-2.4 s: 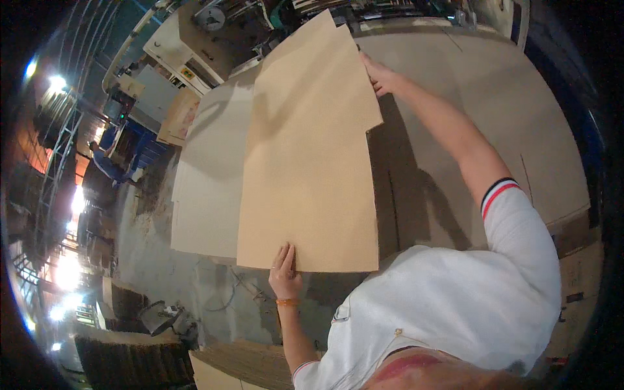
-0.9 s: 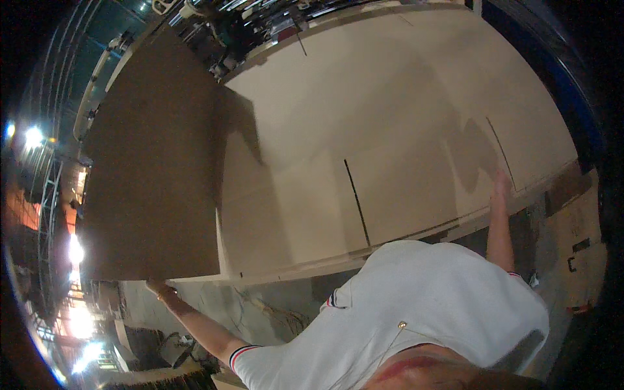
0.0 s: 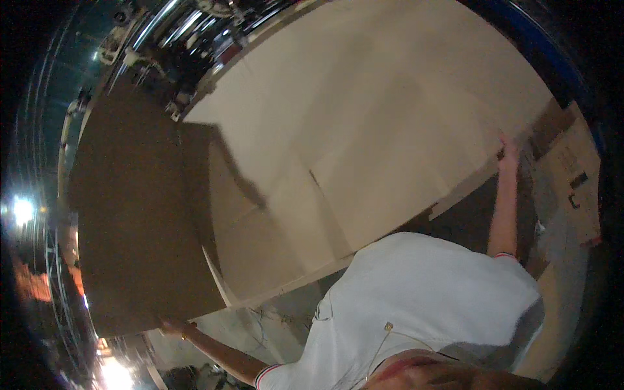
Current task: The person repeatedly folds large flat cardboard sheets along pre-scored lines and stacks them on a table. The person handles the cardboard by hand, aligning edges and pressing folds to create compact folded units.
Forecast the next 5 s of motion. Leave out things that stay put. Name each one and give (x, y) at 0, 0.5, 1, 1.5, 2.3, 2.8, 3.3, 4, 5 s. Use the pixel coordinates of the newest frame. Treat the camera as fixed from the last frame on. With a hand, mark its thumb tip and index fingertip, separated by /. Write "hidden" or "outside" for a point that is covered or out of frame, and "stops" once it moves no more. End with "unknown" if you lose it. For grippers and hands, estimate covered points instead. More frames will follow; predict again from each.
large slotted cardboard sheet: (288, 161) (284, 158) (273, 154) (327, 145) (330, 130) (300, 116) (313, 113) (316, 126) (330, 150)
left hand: (156, 310)/(153, 308) (144, 295)/(143, 291) (155, 289)/(151, 287) (178, 279)/(174, 278) (186, 269)/(182, 268) (296, 222)/(292, 210) (317, 227)/(317, 210) (331, 257)/(332, 241) (276, 290)/(281, 282)
right hand: (502, 135)/(500, 135) (494, 174)/(490, 171) (493, 177)/(487, 173) (500, 214)/(485, 218) (532, 126)/(536, 119) (445, 148)/(428, 132) (438, 172)/(419, 154) (454, 196)/(439, 185) (496, 194)/(494, 195)

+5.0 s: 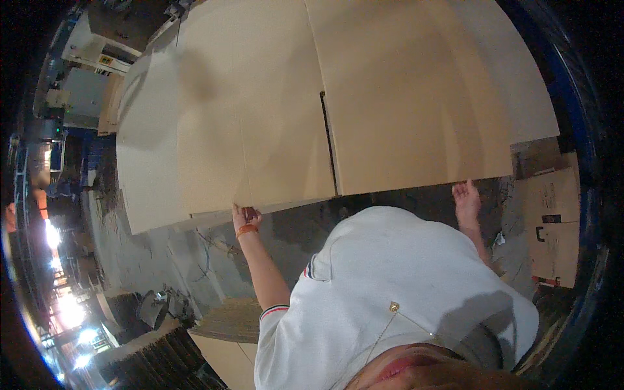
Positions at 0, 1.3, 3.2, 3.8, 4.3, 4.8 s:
large slotted cardboard sheet: (322, 83) (351, 94) (285, 23) (326, 51) (347, 100) (342, 55)
left hand: (232, 210)/(238, 203) (247, 231)/(253, 225) (145, 150)/(154, 151) (167, 184)/(172, 186) (197, 219)/(205, 219) (194, 207)/(191, 213)
right hand: (468, 179)/(465, 180) (467, 202)/(457, 204) unknown

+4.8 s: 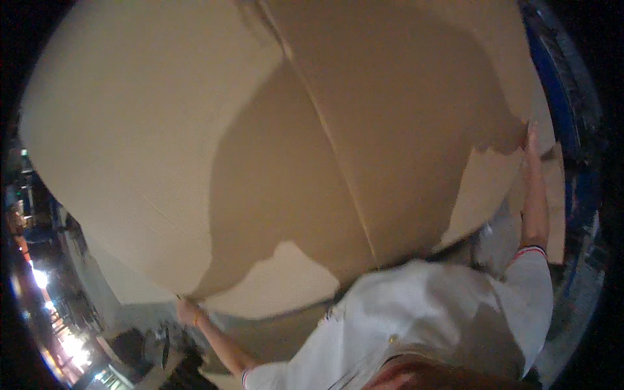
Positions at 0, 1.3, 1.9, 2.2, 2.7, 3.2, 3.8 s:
large slotted cardboard sheet: (317, 127) (445, 165) (308, 100) (318, 83) (317, 119) (400, 324) (386, 43)
left hand: (181, 295)/(180, 298) (94, 238)/(105, 228) (230, 176)/(209, 165) (281, 221)/(261, 198) (273, 250)/(244, 226) (255, 258)/(245, 246) (258, 211)/(249, 193)
right hand: (534, 118)/(524, 118) (543, 62)/(539, 67) (374, 53)/(381, 33) (371, 105)/(373, 80) (411, 188)/(412, 161) (528, 141)/(532, 127) (470, 135)/(464, 119)

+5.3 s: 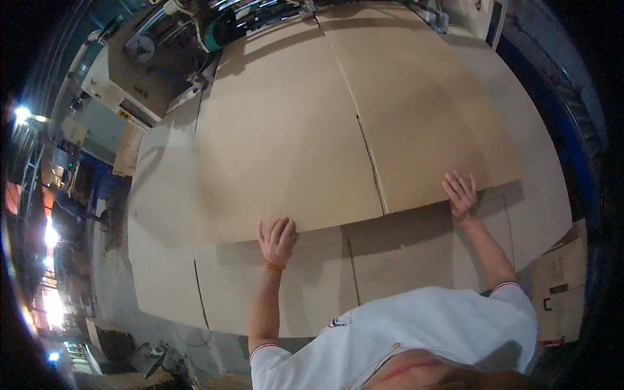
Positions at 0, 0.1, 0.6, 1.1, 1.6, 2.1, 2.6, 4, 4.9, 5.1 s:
large slotted cardboard sheet: (351, 105) (352, 105) (349, 83) (333, 56) (319, 32) (319, 32) (319, 32) hidden hidden hidden
large slotted cardboard sheet: (346, 253) (346, 253) (346, 253) (346, 253) (346, 253) (346, 253) (346, 253) (299, 244) (319, 241) (334, 249)
left hand: (297, 232)/(291, 221) (296, 231)/(290, 219) (270, 181)/(271, 166) (264, 116)/(264, 105) (279, 125)/(278, 106) (232, 284)/(224, 278) (206, 297)/(201, 306) (239, 342)/(227, 332) (230, 348)/(217, 341) (169, 340)/(164, 334)
right hand: (449, 193)/(445, 181) (450, 189)/(444, 179) (448, 142)/(437, 130) (415, 84)/(403, 75) (406, 94)/(400, 81) (411, 214)/(407, 203) (427, 268)/(429, 252) (369, 157)/(347, 160) (405, 201)/(403, 199) (482, 257)/(490, 253)

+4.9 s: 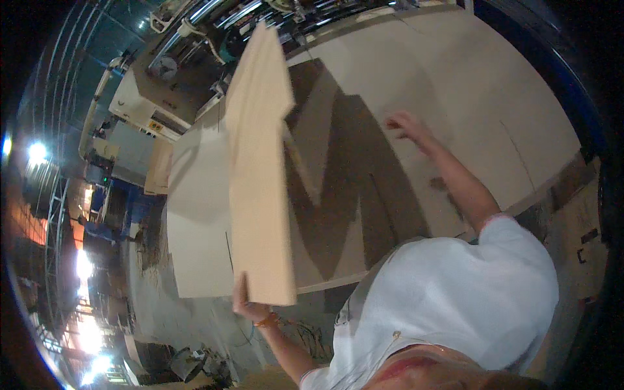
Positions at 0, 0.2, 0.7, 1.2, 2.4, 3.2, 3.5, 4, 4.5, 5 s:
large slotted cardboard sheet: (327, 161) (337, 155) (339, 159) (365, 144) (401, 105) (365, 113) (352, 95) (339, 74) (333, 54) (333, 50)
left hand: (253, 282)/(241, 277) (191, 278)/(187, 274) (161, 281)/(158, 275) (166, 281)/(162, 276) (219, 222)/(213, 218) (363, 230)/(371, 211) (356, 213)/(361, 194) (332, 190)/(325, 173) (324, 171)/(314, 157) (309, 143)/(309, 132)
right hand: (393, 116)/(394, 120) (497, 176)/(505, 172) (528, 183)/(523, 176) (537, 205)/(535, 202) (549, 151)/(552, 143) (480, 179)/(471, 171) (483, 152)/(475, 144) (449, 150)/(448, 126) (442, 125)/(447, 101) (433, 98)/(431, 86)

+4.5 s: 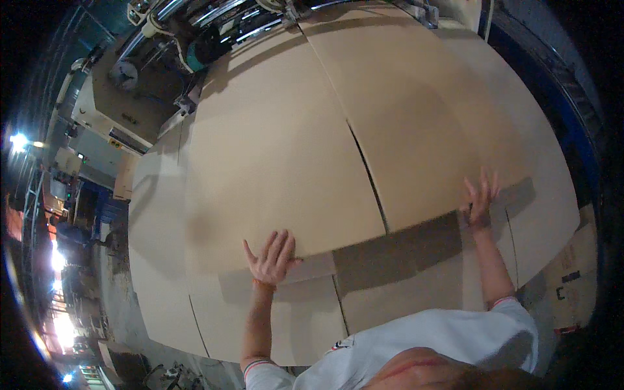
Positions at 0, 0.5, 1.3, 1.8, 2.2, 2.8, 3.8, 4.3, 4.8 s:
large slotted cardboard sheet: (343, 117) (339, 94) (295, 36) (295, 36) (295, 36) (295, 36) hidden hidden hidden
large slotted cardboard sheet: (336, 278) (336, 278) (336, 278) (336, 278) (336, 278) (307, 210) (269, 240) (317, 218) (315, 238)
left hand: (303, 256)/(291, 237) (286, 207)/(287, 193) (272, 153)/(271, 133) (218, 313)/(205, 313) (216, 307)/(217, 316) (194, 338)/(195, 335) (220, 365)/(213, 362) (266, 369)/(259, 362) (242, 374)/(233, 367)
right hand: (458, 210)/(470, 177) (451, 161)/(451, 147) (418, 102)/(418, 81) (451, 260)/(455, 246) (496, 271)/(510, 262) (479, 266)/(492, 256) (405, 221)/(401, 215) (287, 148)/(305, 149) (317, 201)/(306, 205)

